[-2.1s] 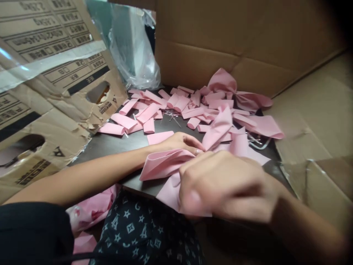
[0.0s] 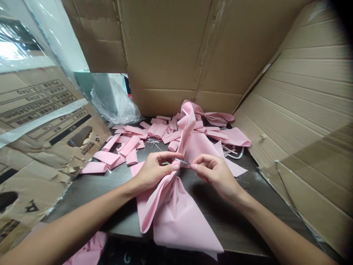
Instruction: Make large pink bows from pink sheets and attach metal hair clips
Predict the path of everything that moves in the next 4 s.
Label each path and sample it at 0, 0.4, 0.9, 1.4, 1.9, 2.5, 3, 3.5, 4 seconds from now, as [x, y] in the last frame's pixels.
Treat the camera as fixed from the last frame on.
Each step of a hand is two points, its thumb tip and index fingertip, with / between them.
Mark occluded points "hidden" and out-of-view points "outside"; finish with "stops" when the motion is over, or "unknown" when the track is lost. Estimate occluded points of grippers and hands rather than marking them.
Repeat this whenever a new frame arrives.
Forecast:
large pink bow: [177, 168] [181, 173] [181, 174] [182, 174] [181, 175] [180, 176] [181, 177] [180, 177] [179, 184]
silver twist tie: [184, 162] [177, 167] [177, 168] [178, 170] [177, 170] [178, 173] [178, 174] [181, 179] [180, 186]
left hand: [182, 166]/[183, 157] [186, 177]/[187, 164] [185, 179]/[186, 167] [183, 173]/[185, 172] [181, 174]/[184, 172] [179, 175]/[183, 171] [178, 177]/[183, 174] [181, 178]/[183, 176] [178, 188]/[185, 183]
right hand: [190, 164]/[194, 169] [183, 170]/[187, 176] [183, 172]/[187, 177] [183, 171]/[187, 177] [181, 173]/[186, 179] [180, 176]/[184, 181] [180, 177]/[183, 181] [192, 178]/[184, 177] [186, 191]/[173, 180]

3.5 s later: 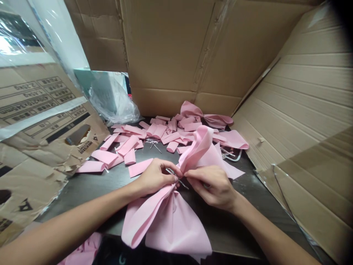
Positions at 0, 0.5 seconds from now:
silver twist tie: [179, 180] [178, 188]
left hand: [179, 180]/[181, 177] [176, 189]/[183, 184]
right hand: [190, 180]/[182, 178] [184, 193]/[171, 181]

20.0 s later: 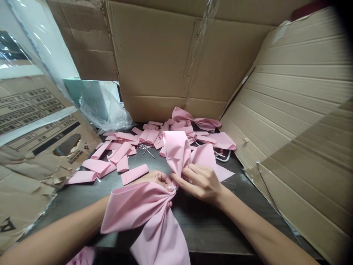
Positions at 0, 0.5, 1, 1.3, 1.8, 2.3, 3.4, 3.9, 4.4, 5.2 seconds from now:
large pink bow: [174, 187] [170, 176] [173, 178] [172, 179] [172, 183] [176, 208] [169, 182] [173, 184] [177, 186] [169, 171]
silver twist tie: hidden [169, 177] hidden hidden hidden [173, 207] [168, 179] [173, 182] [177, 185] hidden
right hand: [179, 178]/[173, 175] [178, 159]/[169, 157] [183, 154]/[174, 152] [177, 158]/[172, 152] [185, 152]/[180, 138] [198, 141]/[204, 137] [190, 172]/[167, 160] [168, 177]/[171, 158] [184, 151]/[184, 147] [201, 152]/[201, 152]

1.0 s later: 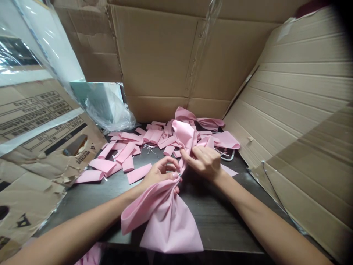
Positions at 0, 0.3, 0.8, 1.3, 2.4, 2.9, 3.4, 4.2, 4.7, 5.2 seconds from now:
large pink bow: [179, 177] [177, 178] [177, 182] [182, 206] [175, 180] [178, 183] [182, 185] [175, 170] stops
silver twist tie: hidden hidden hidden [180, 205] [174, 178] [178, 181] [182, 184] hidden hidden hidden
thin metallic twist tie: hidden hidden hidden hidden [209, 166] [209, 166] [209, 166] [209, 166] [202, 170] [196, 175]
right hand: [188, 153]/[179, 151] [182, 158]/[177, 151] [190, 152]/[184, 137] [203, 140]/[209, 137] [196, 171]/[173, 159] [174, 176]/[176, 157] [189, 150]/[188, 147] [205, 151]/[206, 151] [207, 163]/[205, 162] [190, 170]/[191, 167]

